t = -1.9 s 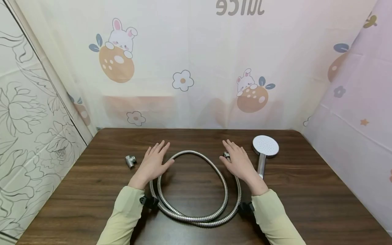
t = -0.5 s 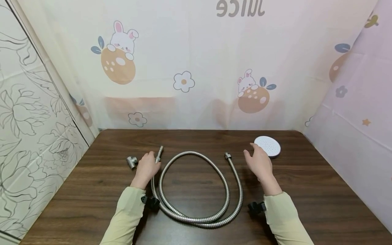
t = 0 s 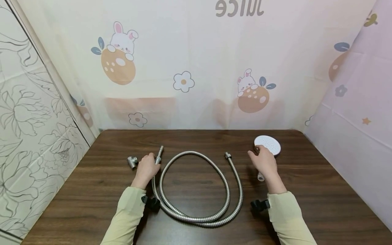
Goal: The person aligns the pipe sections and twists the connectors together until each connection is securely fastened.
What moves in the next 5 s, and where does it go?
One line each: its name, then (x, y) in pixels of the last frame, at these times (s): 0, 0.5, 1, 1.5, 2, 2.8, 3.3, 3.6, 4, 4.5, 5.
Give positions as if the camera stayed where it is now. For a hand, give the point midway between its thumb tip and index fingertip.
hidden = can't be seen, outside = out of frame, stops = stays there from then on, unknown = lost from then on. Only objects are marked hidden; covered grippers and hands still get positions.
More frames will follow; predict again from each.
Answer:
chrome shower head with white face: (267, 148) (267, 148) (266, 151) (265, 151) (264, 151) (259, 150) (257, 147) (256, 146) (255, 143) (252, 139) (247, 137)
left hand: (161, 160) (162, 159) (162, 161) (161, 160) (162, 160) (163, 156) (164, 152) (165, 152) (166, 150) stops
right hand: (260, 149) (265, 153) (268, 160) (267, 165) (265, 161) (261, 156) (259, 156) (258, 157) (256, 157) (254, 151) (251, 149)

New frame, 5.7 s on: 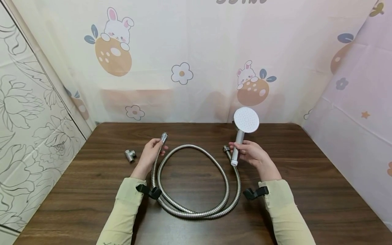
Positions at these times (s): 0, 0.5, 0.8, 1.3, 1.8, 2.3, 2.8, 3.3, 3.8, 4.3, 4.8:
chrome shower head with white face: (243, 129) (235, 125) (233, 124) (232, 122) (229, 121) (227, 120) (226, 117) stops
left hand: (168, 141) (173, 142) (175, 143) (180, 146) (183, 145) (186, 147) (189, 148) (191, 147) (193, 149) (195, 150) (196, 150)
right hand: (240, 143) (232, 140) (229, 139) (226, 137) (222, 135) (220, 133) (219, 129) (218, 129) (218, 127) stops

